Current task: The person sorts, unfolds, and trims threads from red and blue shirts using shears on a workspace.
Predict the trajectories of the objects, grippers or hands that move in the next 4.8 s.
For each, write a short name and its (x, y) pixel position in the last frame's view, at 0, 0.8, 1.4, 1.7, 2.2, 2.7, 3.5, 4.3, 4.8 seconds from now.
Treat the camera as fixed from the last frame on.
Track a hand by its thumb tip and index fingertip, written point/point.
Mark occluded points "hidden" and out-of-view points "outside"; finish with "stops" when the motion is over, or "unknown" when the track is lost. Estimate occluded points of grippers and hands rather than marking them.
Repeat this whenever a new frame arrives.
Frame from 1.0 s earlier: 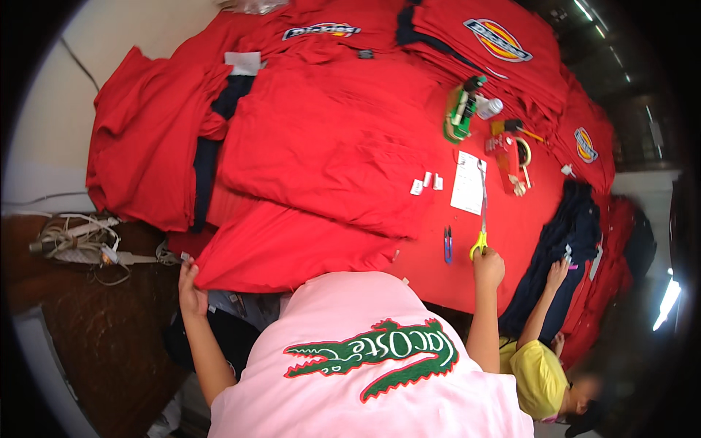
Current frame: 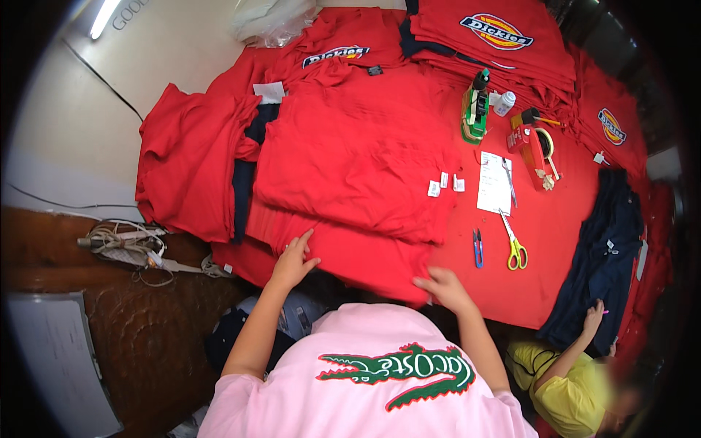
stack of plain red T-shirts: (350, 184) (360, 188) (356, 188) (356, 188) (354, 187) (352, 161) (354, 156) (338, 203) (347, 204)
left hand: (318, 262)/(312, 231) (310, 157)/(325, 116) (261, 311)/(280, 293) (305, 294)/(317, 276) (295, 202)/(304, 182) (321, 127)/(323, 104) (333, 135)/(358, 112) (272, 215)/(249, 193) (267, 238)/(270, 225)
right hand: (417, 284)/(427, 288) (427, 178)/(430, 149) (387, 363)/(387, 350) outside (407, 225)/(405, 205) (426, 147)/(430, 112) (419, 156)/(412, 136) (426, 260)/(447, 248) (423, 288)/(434, 274)

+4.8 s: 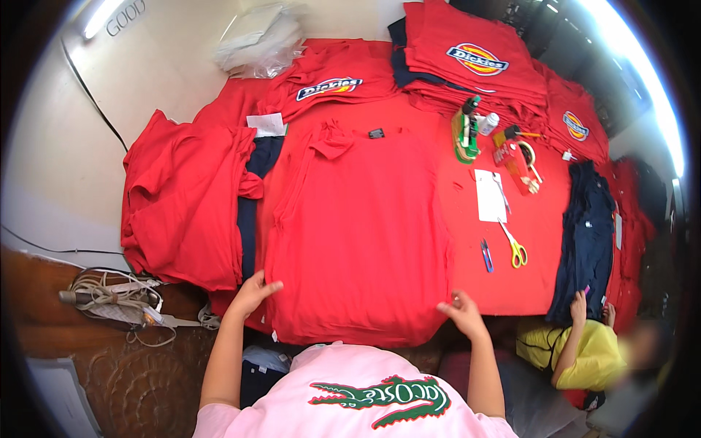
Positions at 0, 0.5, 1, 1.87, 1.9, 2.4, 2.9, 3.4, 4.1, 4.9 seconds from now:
stack of plain red T-shirts: (359, 235) (365, 223) (380, 341) (391, 373) (381, 387) (376, 381) (372, 215) (365, 232) (363, 232) (345, 245)
left hand: (281, 280)/(277, 267) (332, 157)/(312, 148) (337, 334)/(348, 322) (340, 406)/(342, 393) (339, 406)/(342, 393) (324, 401)/(328, 370) (320, 83)/(326, 62) (274, 297)/(266, 292) (369, 298)/(332, 275) (318, 344)/(317, 338)
right hand: (443, 301)/(448, 287) (405, 171)/(405, 176) (416, 351)/(413, 328) (398, 431)/(403, 419) (396, 431)/(400, 419) (421, 402)/(427, 379) (499, 117)/(501, 111) (433, 272)/(437, 250) (333, 252)/(332, 249) (382, 268)/(381, 257)

